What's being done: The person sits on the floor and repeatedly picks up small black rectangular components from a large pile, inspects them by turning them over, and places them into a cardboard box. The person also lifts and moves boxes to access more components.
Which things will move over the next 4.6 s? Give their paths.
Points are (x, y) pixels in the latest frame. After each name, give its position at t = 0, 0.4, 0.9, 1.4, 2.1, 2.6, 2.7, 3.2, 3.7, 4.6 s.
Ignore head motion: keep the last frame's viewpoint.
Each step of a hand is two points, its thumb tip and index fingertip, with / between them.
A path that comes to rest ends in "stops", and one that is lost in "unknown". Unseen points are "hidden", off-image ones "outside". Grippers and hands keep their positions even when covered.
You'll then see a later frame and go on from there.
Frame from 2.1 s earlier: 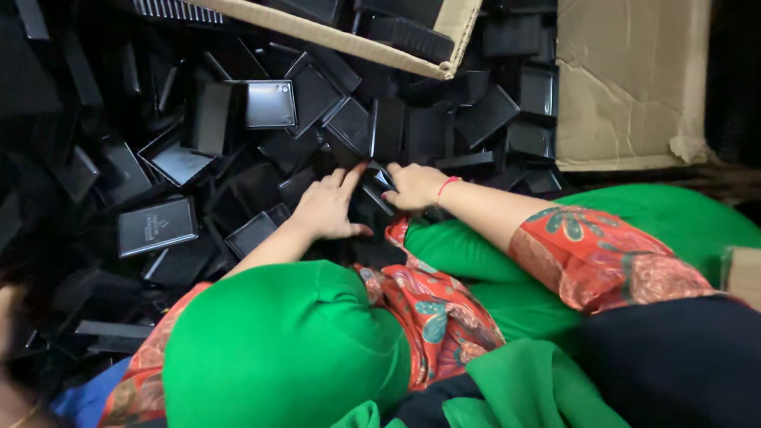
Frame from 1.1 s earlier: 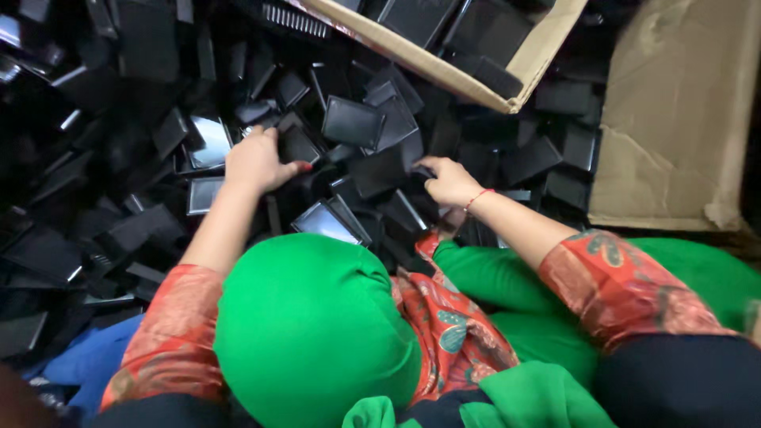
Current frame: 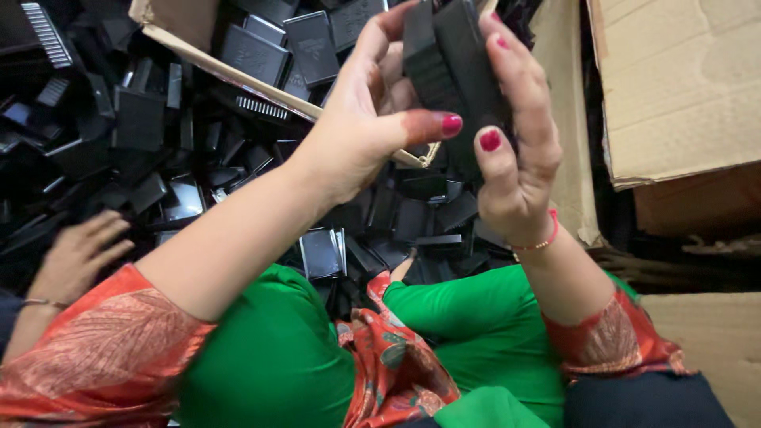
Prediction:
black ribbed plastic case half: (428, 65) (423, 74) (434, 92) hidden hidden hidden hidden hidden hidden hidden
smooth black plastic case half: (473, 83) (460, 92) (424, 131) hidden hidden hidden hidden hidden hidden hidden
black ribbed plastic case half: hidden hidden hidden hidden (396, 179) (378, 144) (375, 143) (371, 124) (424, 55) (437, 76)
smooth black plastic case half: hidden hidden hidden hidden hidden hidden hidden (402, 240) (455, 84) (482, 86)
left hand: (440, 123)/(420, 16) (434, 128)/(417, 31) (425, 108)/(401, 71) unknown
right hand: (490, 131)/(501, 49) (477, 137)/(484, 55) (442, 146)/(460, 87) (476, 164)/(479, 161) (399, 164)/(391, 174) (389, 204)/(384, 187) (408, 221)/(393, 189) (394, 219)/(397, 209) (477, 120)/(482, 44) (499, 123)/(507, 57)

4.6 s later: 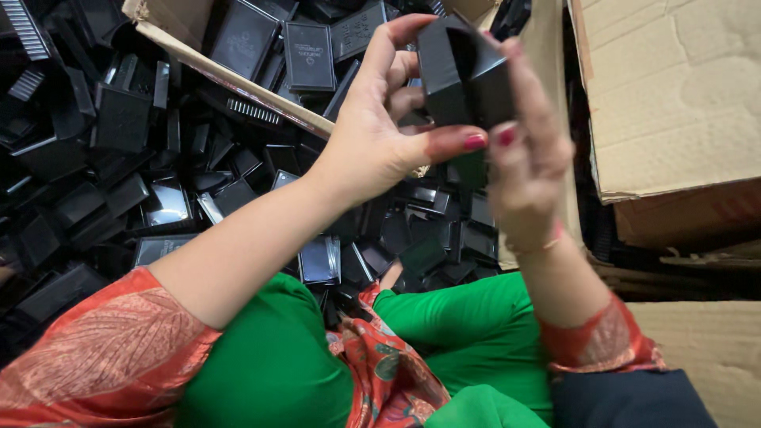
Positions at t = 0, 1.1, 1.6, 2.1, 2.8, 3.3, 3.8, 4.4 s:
black ribbed plastic case half: (442, 77) (428, 94) (443, 125) hidden hidden hidden hidden hidden
smooth black plastic case half: (490, 89) (461, 113) (476, 134) hidden hidden hidden hidden hidden
black ribbed plastic case half: hidden hidden hidden hidden hidden hidden (291, 206) (361, 138)
smooth black plastic case half: hidden hidden hidden hidden hidden (341, 240) (336, 181) (386, 143)
left hand: (469, 147)/(433, 23) (450, 133)/(419, 51) unknown
right hand: (508, 129)/(516, 60) (472, 137)/(479, 79) (449, 129)/(457, 114) (361, 247)/(360, 222) (350, 288)/(339, 255) (376, 251)/(354, 217) (354, 170)/(332, 147) (405, 108)/(402, 77)

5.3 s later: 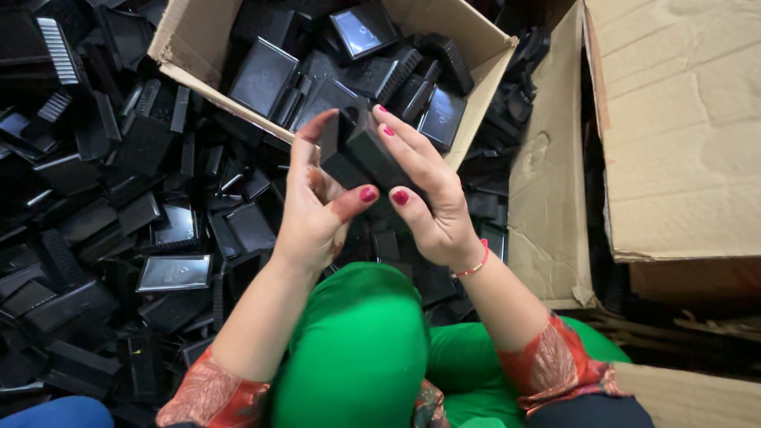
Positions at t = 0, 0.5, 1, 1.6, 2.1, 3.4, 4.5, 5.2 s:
black ribbed plastic case half: (340, 155) (391, 122) hidden hidden hidden hidden hidden hidden
smooth black plastic case half: (378, 155) (397, 169) hidden hidden hidden hidden hidden hidden
smooth black plastic case half: hidden hidden hidden (517, 147) (504, 163) (469, 138) (493, 159) hidden
black ribbed plastic case half: hidden hidden hidden hidden hidden (502, 137) (524, 154) hidden
left hand: (374, 195)/(330, 107) (386, 135)/(346, 68) unknown
right hand: (395, 192)/(384, 135) (425, 186)/(439, 132) (465, 196)/(470, 197) (534, 157)/(530, 154) (483, 178)/(498, 167) (516, 136)/(513, 101) (534, 142)/(570, 104) (457, 261)/(466, 250)

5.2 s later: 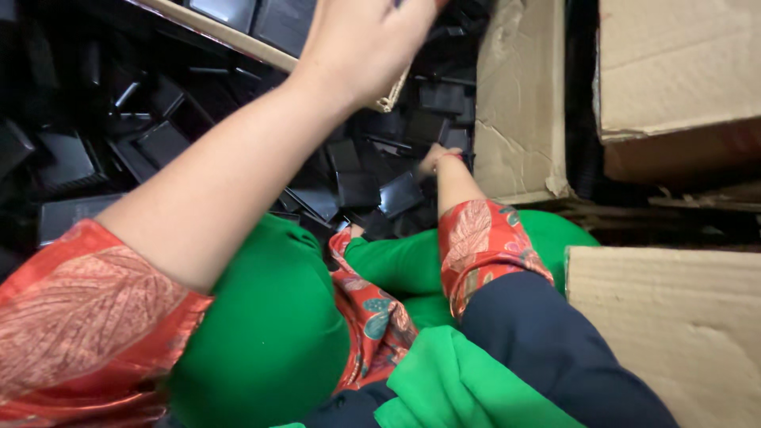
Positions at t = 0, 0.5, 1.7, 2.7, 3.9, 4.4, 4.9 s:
open cardboard box of black cases: (274, 24) (274, 24) (274, 24) (274, 24) (274, 24) (274, 24) outside
smooth black plastic case half: hidden (480, 19) outside (438, 0) hidden hidden hidden
black ribbed plastic case half: hidden hidden (473, 15) outside hidden hidden hidden
left hand: outside outside (432, 2)/outside outside (403, 93)/(415, 44) (400, 102)/(406, 71) (375, 169)/(381, 122)
right hand: (422, 161)/(431, 149) outside outside (469, 36)/outside outside unknown

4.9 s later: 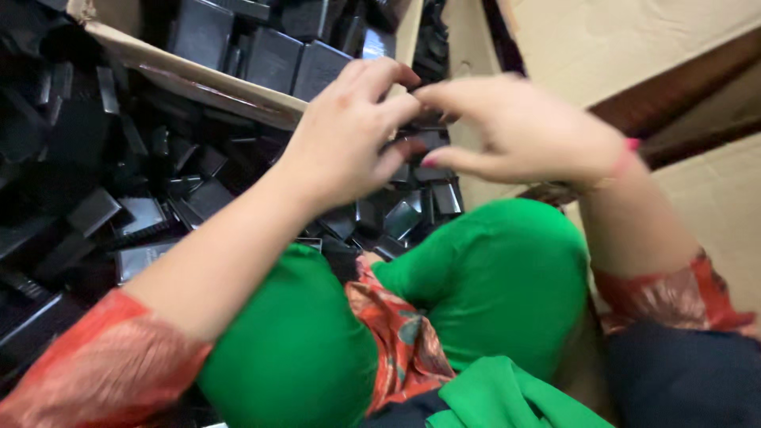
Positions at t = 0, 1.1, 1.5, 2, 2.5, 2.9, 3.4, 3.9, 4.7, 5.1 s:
open cardboard box of black cases: (256, 53) (361, 0) outside (258, 11) (260, 5) (257, 28) (279, 32) outside hidden hidden
right hand: (435, 162)/(423, 112) (395, 35)/(395, 16) (370, 63)/(351, 36) (370, 66)/(353, 51) (337, 59)/(331, 51) (330, 56)/(320, 50) (378, 119)/(369, 127) (508, 28)/(450, 45) unknown

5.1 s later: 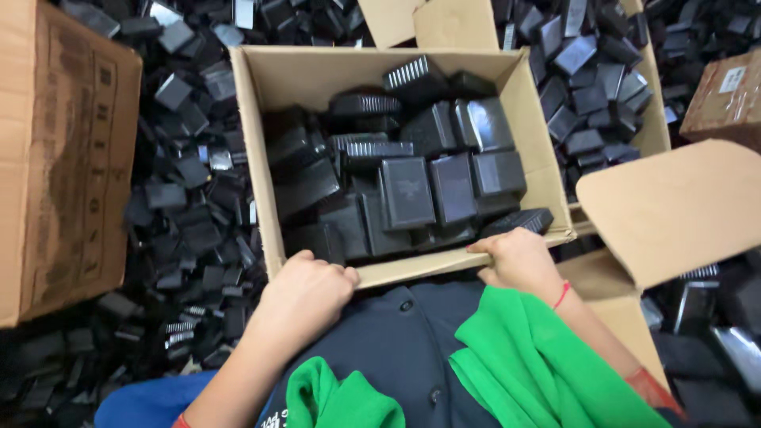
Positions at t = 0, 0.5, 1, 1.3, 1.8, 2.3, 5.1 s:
open cardboard box of black cases: (398, 166) (355, 194) (333, 196) (325, 200) (328, 174) (346, 156) hidden
left hand: (335, 294)/(338, 290) (311, 313)/(316, 303) (320, 330)/(321, 325) (317, 342)/(314, 336) (315, 307)/(315, 303) (332, 268)/(327, 261) unknown
right hand: (486, 270)/(471, 250) (451, 259)/(449, 245) (448, 262)/(438, 241) (448, 265)/(437, 245) (437, 242)/(435, 221) (409, 225)/(438, 197) unknown

